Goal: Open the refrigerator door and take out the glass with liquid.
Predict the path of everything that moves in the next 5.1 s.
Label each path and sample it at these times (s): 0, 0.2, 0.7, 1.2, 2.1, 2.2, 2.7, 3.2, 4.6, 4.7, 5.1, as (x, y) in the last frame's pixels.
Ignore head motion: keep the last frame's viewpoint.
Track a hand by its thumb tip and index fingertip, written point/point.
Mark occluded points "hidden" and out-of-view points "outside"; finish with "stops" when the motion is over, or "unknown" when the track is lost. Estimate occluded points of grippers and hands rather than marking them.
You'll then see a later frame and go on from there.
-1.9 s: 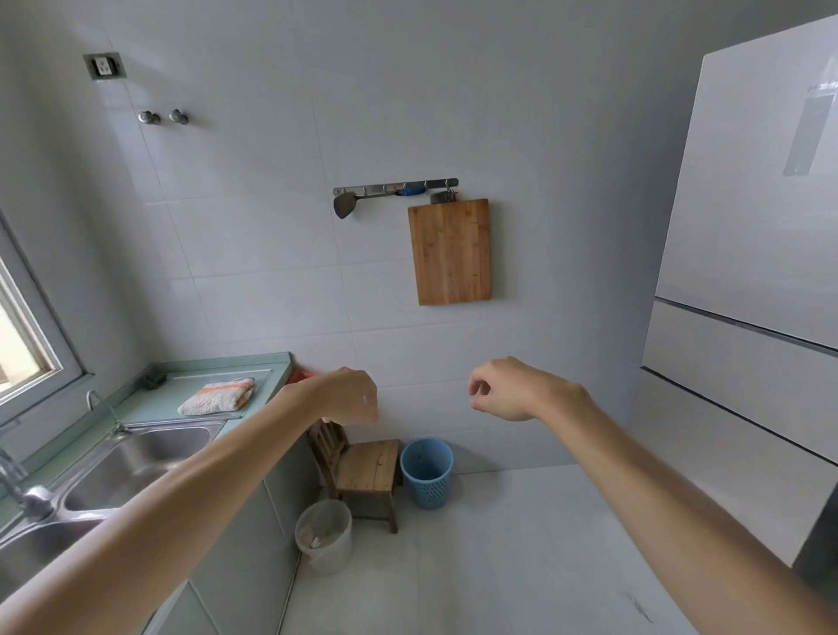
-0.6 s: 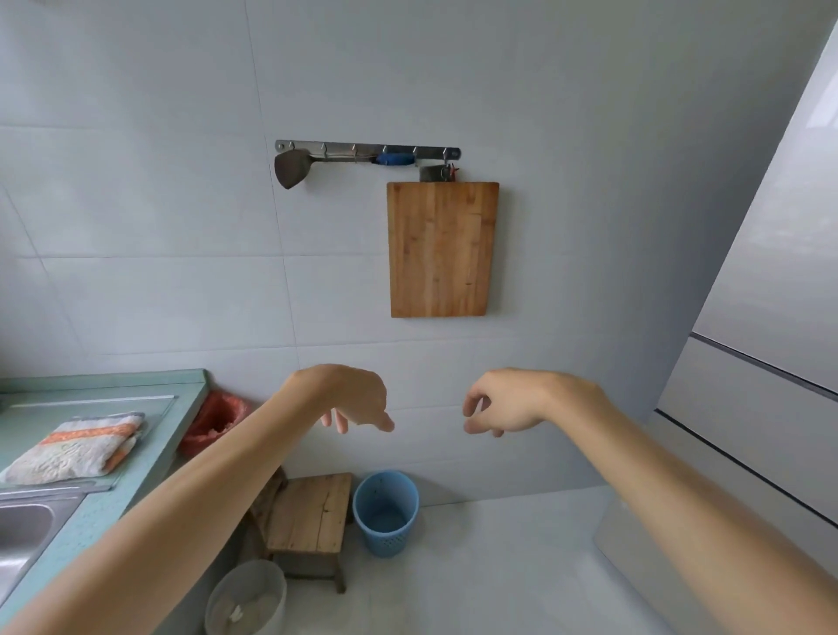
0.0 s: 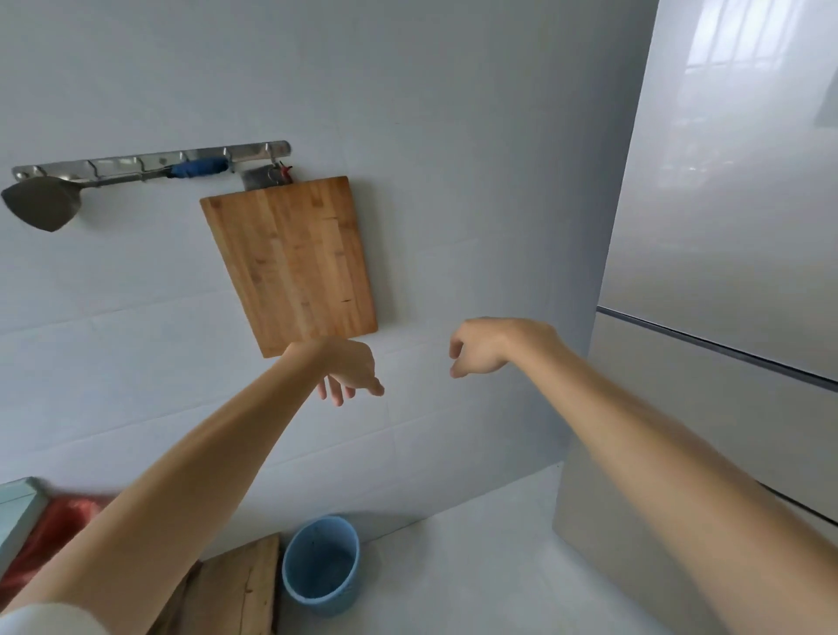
silver upper refrigerator door: (740, 170) (740, 170) (740, 170) (740, 170) (797, 139) (793, 142) (805, 169) hidden hidden hidden hidden
clear drinking glass: hidden hidden hidden hidden hidden hidden (676, 109) (676, 109) outside outside (836, 94)
left hand: (383, 390)/(367, 386) (435, 355)/(422, 355) (493, 292)/(489, 294) (550, 270)/(555, 270) (593, 259)/(604, 243) (585, 260)/(596, 251) (547, 278)/(559, 279) (592, 234)/(604, 233) outside outside outside
right hand: (453, 371)/(456, 361) (497, 338)/(502, 331) (535, 286)/(542, 280) (583, 229)/(585, 230) (594, 196)/(603, 196) (588, 198)/(595, 199) (582, 218)/(578, 220) (636, 226)/(648, 232) (818, 133)/outside (822, 134)/outside (814, 139)/(832, 139)

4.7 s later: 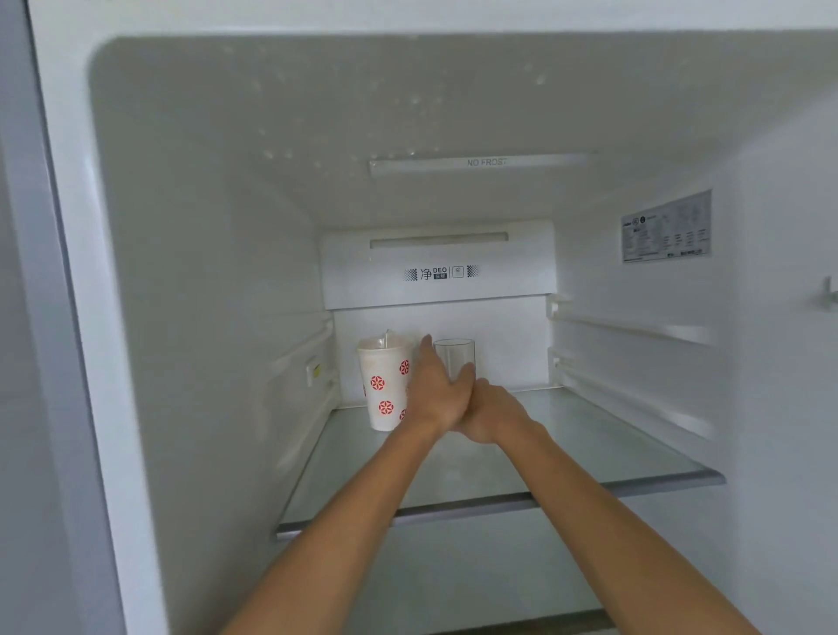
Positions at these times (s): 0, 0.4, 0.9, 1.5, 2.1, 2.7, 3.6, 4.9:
silver upper refrigerator door: outside outside outside outside outside outside hidden (442, 575)
clear drinking glass: (456, 367) (456, 382) (423, 501) hidden hidden hidden hidden hidden
left hand: (470, 365)/(428, 337) (468, 366)/(432, 326) (474, 431)/(437, 369) unknown
right hand: (442, 415)/(455, 395) (443, 431)/(457, 423) (413, 550)/(448, 489) unknown

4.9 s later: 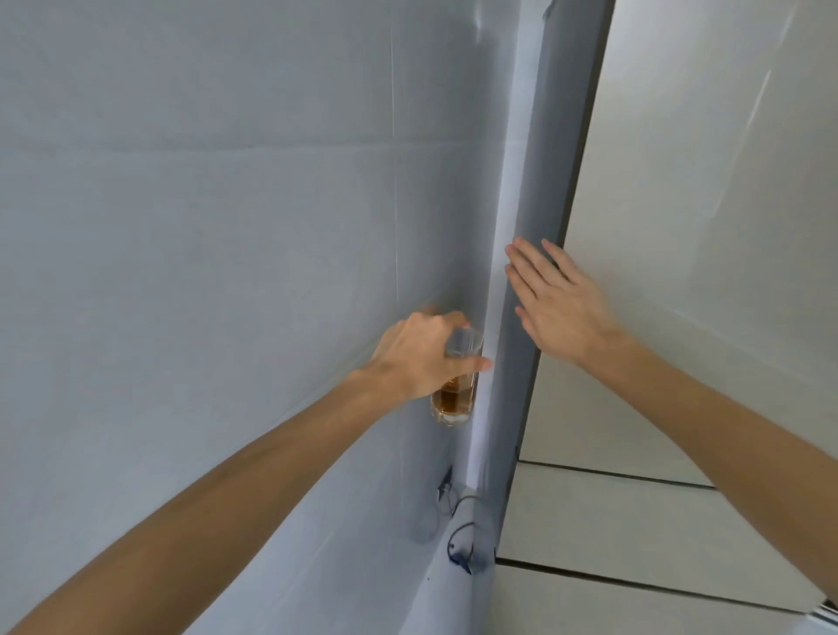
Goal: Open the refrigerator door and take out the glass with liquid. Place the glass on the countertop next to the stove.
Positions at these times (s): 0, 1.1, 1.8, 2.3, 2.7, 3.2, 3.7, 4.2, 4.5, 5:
silver upper refrigerator door: (707, 236) (762, 252) (762, 252) (762, 252) (762, 252) hidden hidden hidden hidden hidden
clear drinking glass: (457, 380) (740, 442) outside outside outside outside outside hidden hidden outside
left hand: (493, 359)/(469, 322) (811, 428)/(822, 384) outside outside unknown
right hand: (517, 304)/(512, 258) (754, 455)/(709, 447) outside outside outside outside outside unknown

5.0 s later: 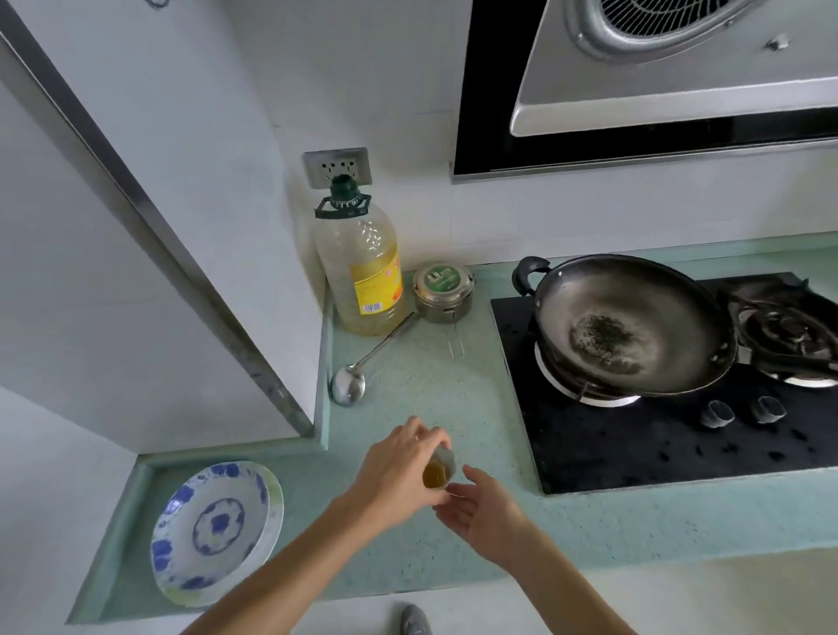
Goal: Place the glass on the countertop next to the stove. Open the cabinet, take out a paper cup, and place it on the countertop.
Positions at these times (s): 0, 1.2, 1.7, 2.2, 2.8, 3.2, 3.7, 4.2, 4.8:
pale green cabinet door: (291, 616) (291, 616) (291, 616) (283, 606) (271, 618) outside outside outside outside
pale green cabinet door: outside outside outside (424, 595) (448, 613) outside outside outside outside
left hand: (453, 493)/(450, 443) (405, 529)/(389, 466) outside (294, 595)/(295, 602) outside outside outside outside outside
right hand: (459, 472)/(442, 492) (444, 539)/(423, 550) outside (361, 615)/(360, 606) outside outside outside outside outside

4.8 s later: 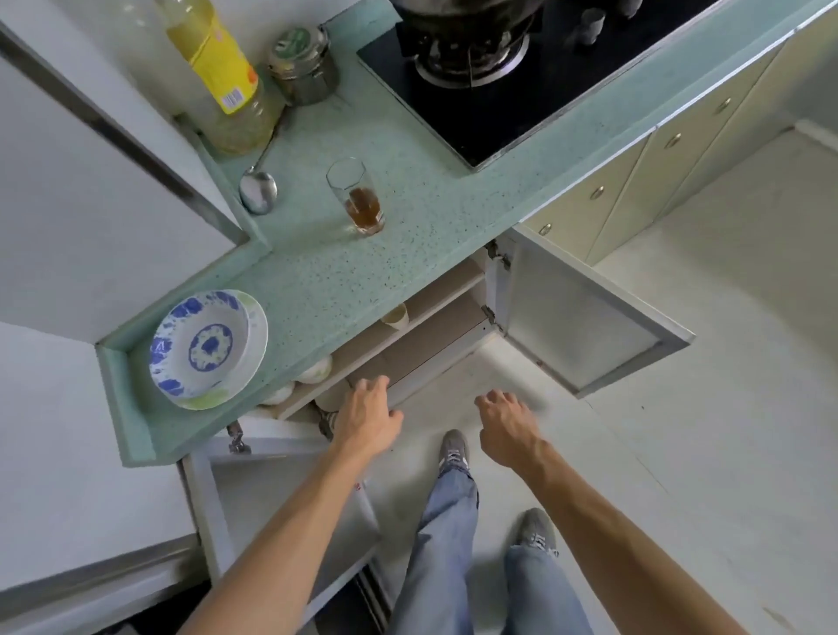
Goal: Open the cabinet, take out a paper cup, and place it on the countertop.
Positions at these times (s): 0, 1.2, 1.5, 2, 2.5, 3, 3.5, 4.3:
pale green cabinet door: (583, 312) (583, 312) (583, 312) (583, 312) (583, 312) (583, 312) (583, 312) (564, 311)
small white paper cup: (395, 317) (413, 319) (436, 343) (472, 322) (439, 195) (433, 199) stops
left hand: (393, 408)/(383, 377) (415, 323)/(419, 302) (444, 353)/(447, 324) (483, 338)/(478, 286) (458, 199)/(437, 153) (443, 209)/(426, 159) (314, 377)/(311, 355) (280, 582)/(251, 584)
right hand: (491, 422)/(481, 399) (438, 360)/(434, 351) (455, 354)/(448, 352) (492, 321)/(471, 327) (460, 232)/(454, 193) (472, 246)/(463, 209) (496, 295)/(491, 260) (618, 374)/(619, 344)

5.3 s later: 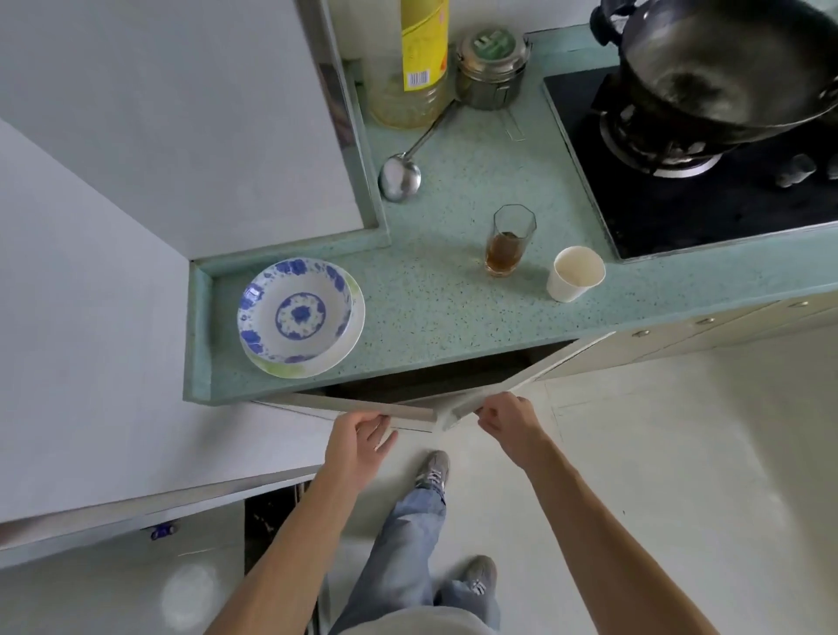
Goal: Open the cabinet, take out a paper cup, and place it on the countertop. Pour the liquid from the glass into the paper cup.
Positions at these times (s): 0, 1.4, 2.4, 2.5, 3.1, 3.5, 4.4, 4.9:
clear drinking glass: (508, 240) (513, 236) (604, 290) (609, 295) (619, 286) (621, 283) (610, 275) (614, 278)
pale green cabinet door: (351, 410) (419, 365) (419, 365) (419, 365) hidden hidden hidden hidden
pale green cabinet door: (517, 380) (499, 356) hidden hidden hidden hidden hidden hidden
left hand: (381, 421)/(378, 416) (526, 254)/(490, 213) (632, 263)/(586, 267) (633, 274)/(589, 278) (642, 264)/(607, 291) (644, 258)/(603, 288) (622, 246)/(592, 275) (626, 252)/(597, 283)
right hand: (488, 422)/(487, 416) (529, 346)/(525, 332) (592, 309)/(611, 285) (598, 316)/(616, 295) (618, 303)/(630, 291) (631, 292)/(634, 286) (606, 290)/(622, 276) (609, 297)/(627, 281)

